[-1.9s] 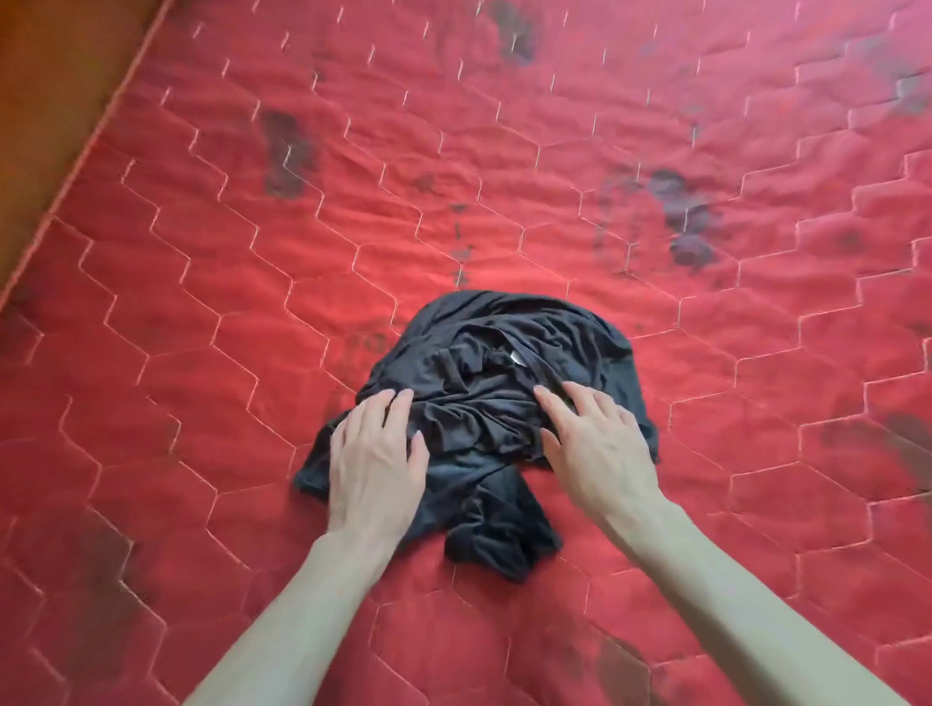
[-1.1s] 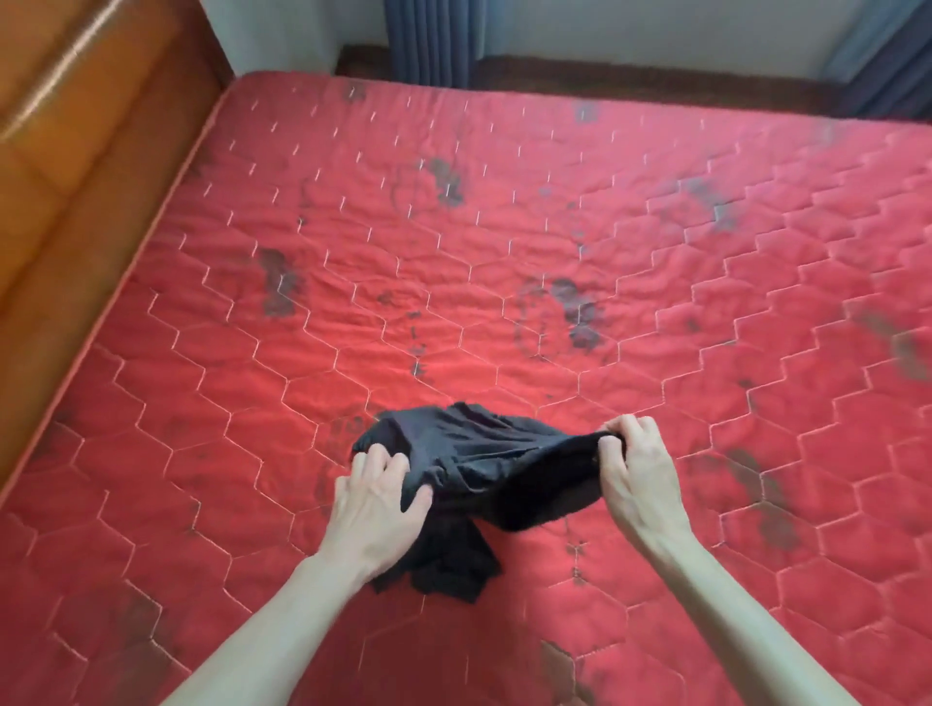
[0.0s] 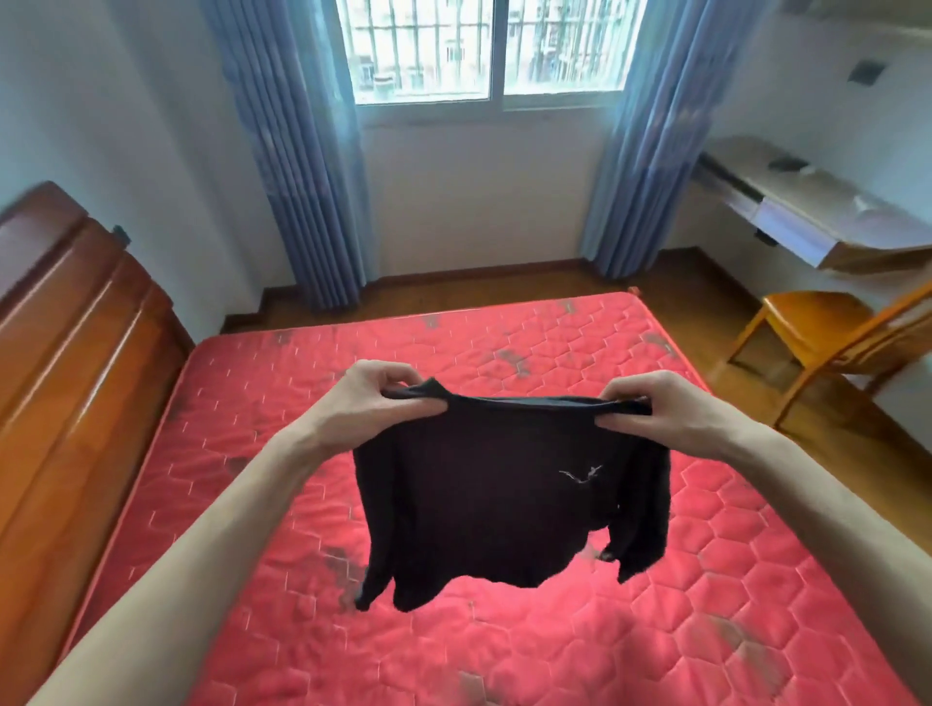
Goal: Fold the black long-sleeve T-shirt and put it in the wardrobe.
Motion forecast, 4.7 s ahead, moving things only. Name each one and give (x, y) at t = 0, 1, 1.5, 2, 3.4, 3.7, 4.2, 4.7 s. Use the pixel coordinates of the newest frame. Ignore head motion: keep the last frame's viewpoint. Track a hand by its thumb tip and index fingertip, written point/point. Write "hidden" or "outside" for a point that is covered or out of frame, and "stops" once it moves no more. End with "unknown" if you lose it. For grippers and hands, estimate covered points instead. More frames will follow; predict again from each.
black long-sleeve T-shirt: (502, 488) (463, 468) (433, 441) (438, 376) (460, 574) (462, 549) (466, 551) (462, 563)
left hand: (443, 403)/(434, 406) (367, 380)/(351, 384) (331, 309)/(317, 317) (322, 361)/(319, 367) (402, 483)/(404, 487) (400, 457)/(400, 457) (430, 488)/(426, 470) (473, 567)/(475, 540)
right hand: (597, 420)/(597, 419) (583, 369)/(577, 351) (579, 317)/(576, 315) (562, 333)/(564, 339) (536, 476)/(537, 483) (530, 443)/(527, 450) (527, 479)/(527, 464) (547, 536)/(563, 533)

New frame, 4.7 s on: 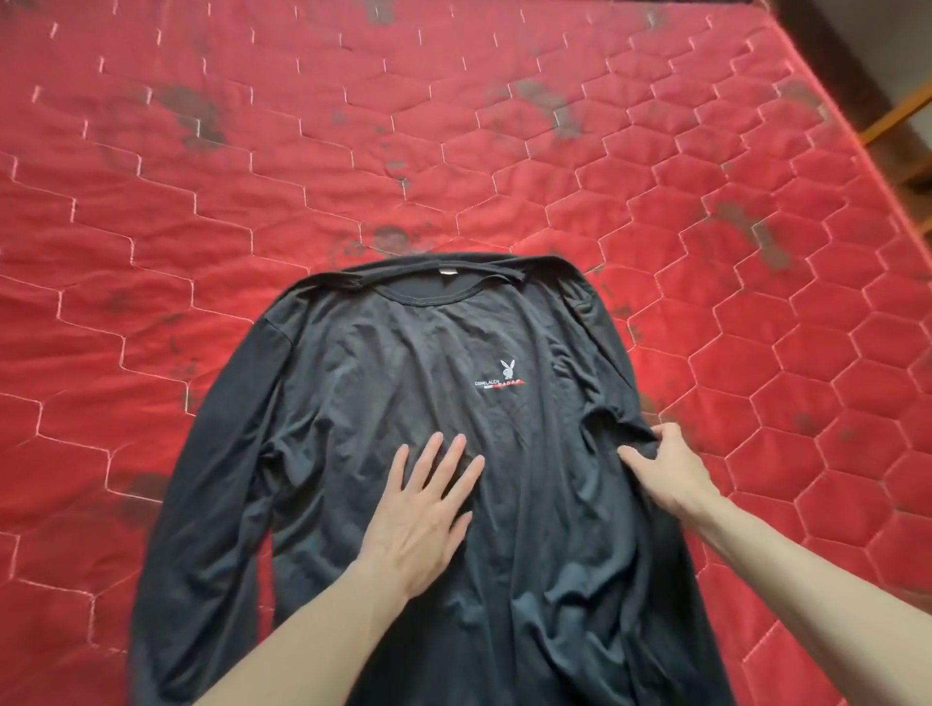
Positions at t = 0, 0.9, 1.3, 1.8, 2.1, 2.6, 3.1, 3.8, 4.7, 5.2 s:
black long-sleeve T-shirt: (444, 502) (478, 484) (491, 467) (521, 458) (528, 446) (518, 440) (518, 439) (514, 441) (444, 488) (427, 482)
left hand: (468, 512)/(473, 456) (642, 464)/(613, 413) (634, 414)/(615, 379) (596, 320)/(602, 309) (589, 270)/(582, 258) (638, 380)/(628, 355) (692, 385)/(672, 344) (732, 390)/(707, 350) (351, 344)/(392, 368) (330, 369)/(339, 384)
right hand: (620, 449)/(647, 442) (725, 419)/(733, 401) (758, 383)/(760, 397) (783, 426)/(775, 435) (824, 346)/(826, 349) (840, 410)/(847, 407) (885, 347)/(908, 360) (905, 382)/(903, 382) (401, 338)/(416, 335) (451, 342)/(440, 327)

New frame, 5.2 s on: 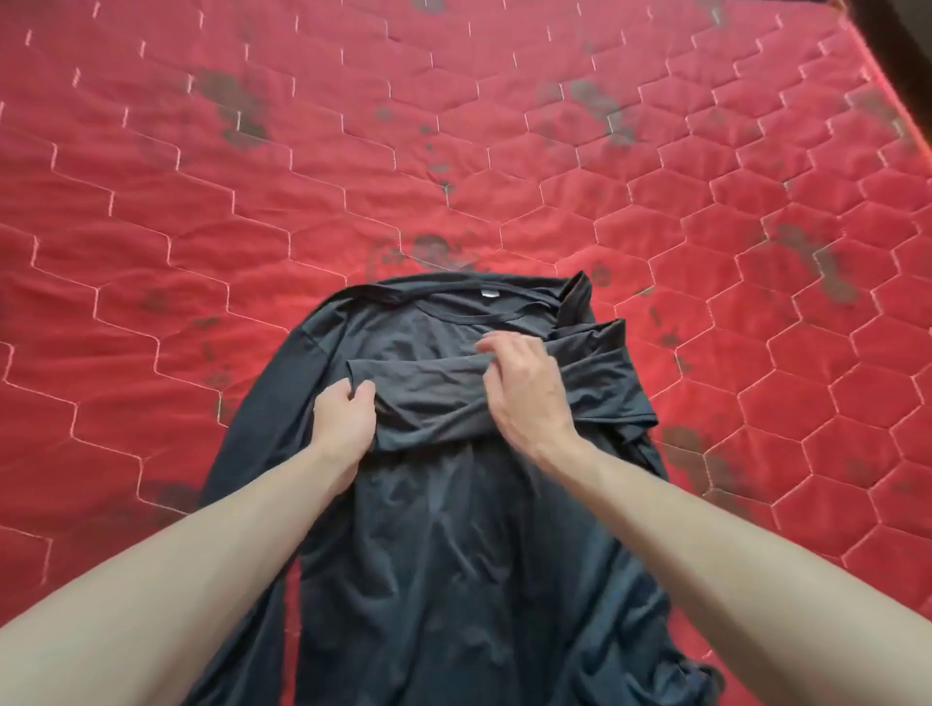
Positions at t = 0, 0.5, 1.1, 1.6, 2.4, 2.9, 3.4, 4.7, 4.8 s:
black long-sleeve T-shirt: (459, 509) (479, 492) (481, 487) (488, 488) (488, 486) (491, 525) (503, 547) (513, 588) (516, 581)
left hand: (366, 385)/(374, 401) (367, 353)/(376, 375) (345, 356)/(335, 362) (364, 353)/(367, 374) (386, 354)/(384, 376) (394, 520)/(357, 489) outside outside outside
right hand: (495, 368)/(483, 350) (637, 302)/(618, 287) (623, 343)/(605, 328) (734, 325)/(719, 319) (723, 341)/(727, 321) (646, 630)/(669, 606) (687, 700)/outside (700, 696)/(729, 668) (623, 643)/(643, 599)

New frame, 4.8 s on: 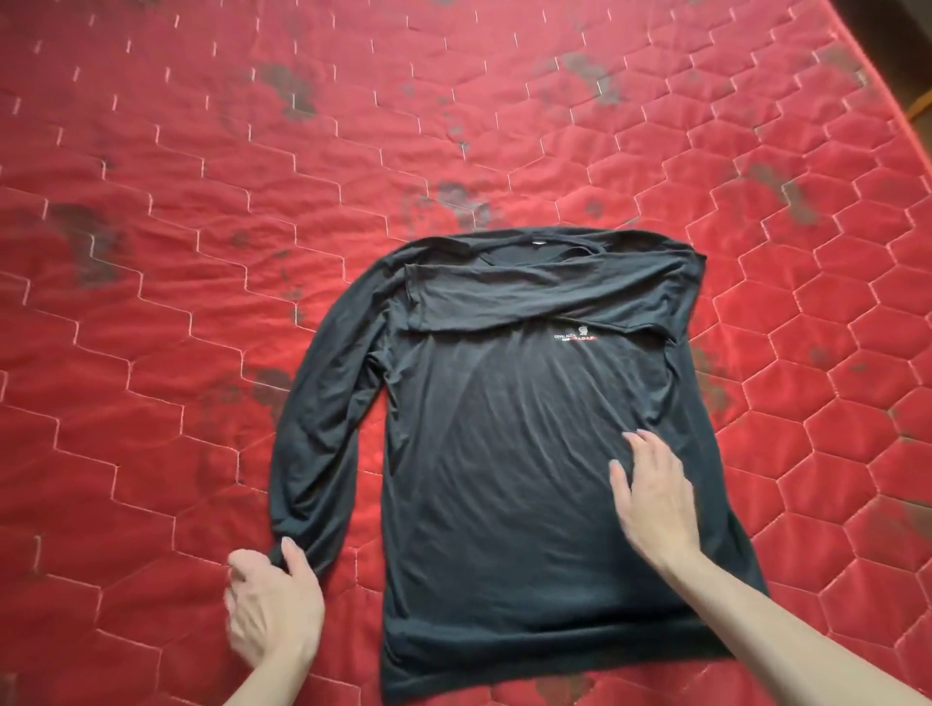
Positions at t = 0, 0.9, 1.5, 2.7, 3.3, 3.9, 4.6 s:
black long-sleeve T-shirt: (532, 444) (528, 421) (522, 417) (464, 402) (534, 417) stops
left hand: (289, 546)/(268, 569) (154, 478)/(135, 484) (47, 534)/(69, 488) (40, 411)/(50, 421) (303, 291)/(310, 282) (430, 282)/(407, 290) (466, 257)/(468, 248)
right hand: (616, 470)/(632, 442) (427, 309)/(424, 319) (295, 355)/(287, 345) (65, 472)/(31, 405) (370, 286)/(349, 234) (650, 277)/(653, 263) (616, 257)/(602, 254)

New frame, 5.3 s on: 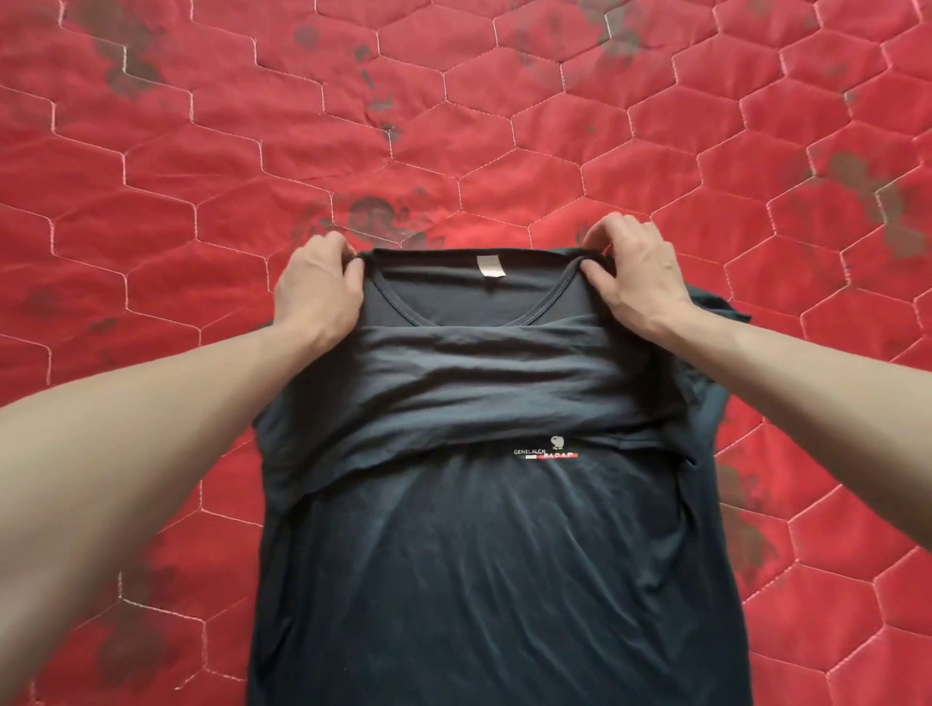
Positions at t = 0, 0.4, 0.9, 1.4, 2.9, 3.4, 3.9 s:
left hand: (352, 257)/(346, 262) (421, 382)/(427, 337) (390, 514)/(365, 452) outside/(457, 686) outside outside outside
right hand: (590, 265)/(592, 249) (555, 388)/(543, 346) (655, 447)/(673, 395) outside/(623, 651) outside outside outside

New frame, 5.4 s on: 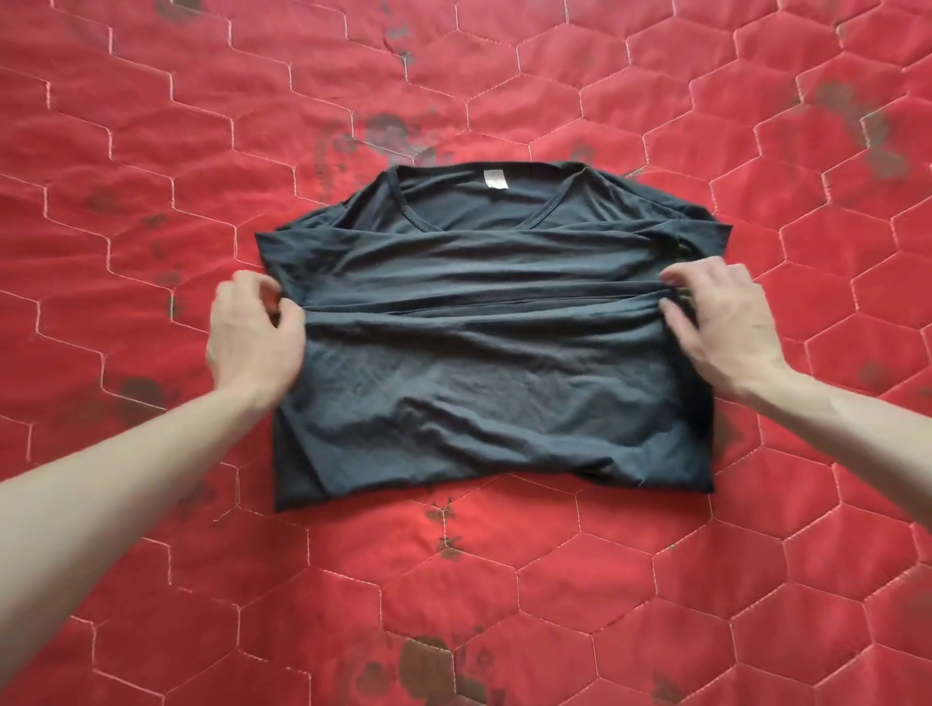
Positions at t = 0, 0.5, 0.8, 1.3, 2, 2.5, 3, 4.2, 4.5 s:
black long-sleeve T-shirt: (492, 335) (492, 333) (493, 331) (492, 334) (494, 335) (506, 401) (524, 458) (523, 362) (531, 361)
left hand: (284, 306)/(275, 294) (332, 303)/(312, 311) (346, 334)/(343, 303) (382, 517)/(378, 442) (250, 513)/(330, 440) (186, 615)/(292, 524) (248, 606)/(276, 596) (311, 276)/(302, 270) (465, 370)/(490, 347)
right hand: (668, 304)/(669, 280) (665, 272)/(679, 276) (658, 298)/(665, 276) (617, 486)/(630, 403) (747, 492)/(665, 424) (770, 561)/(701, 495) (796, 627)/(740, 586) (746, 315)/(751, 316) (597, 355)/(587, 328)

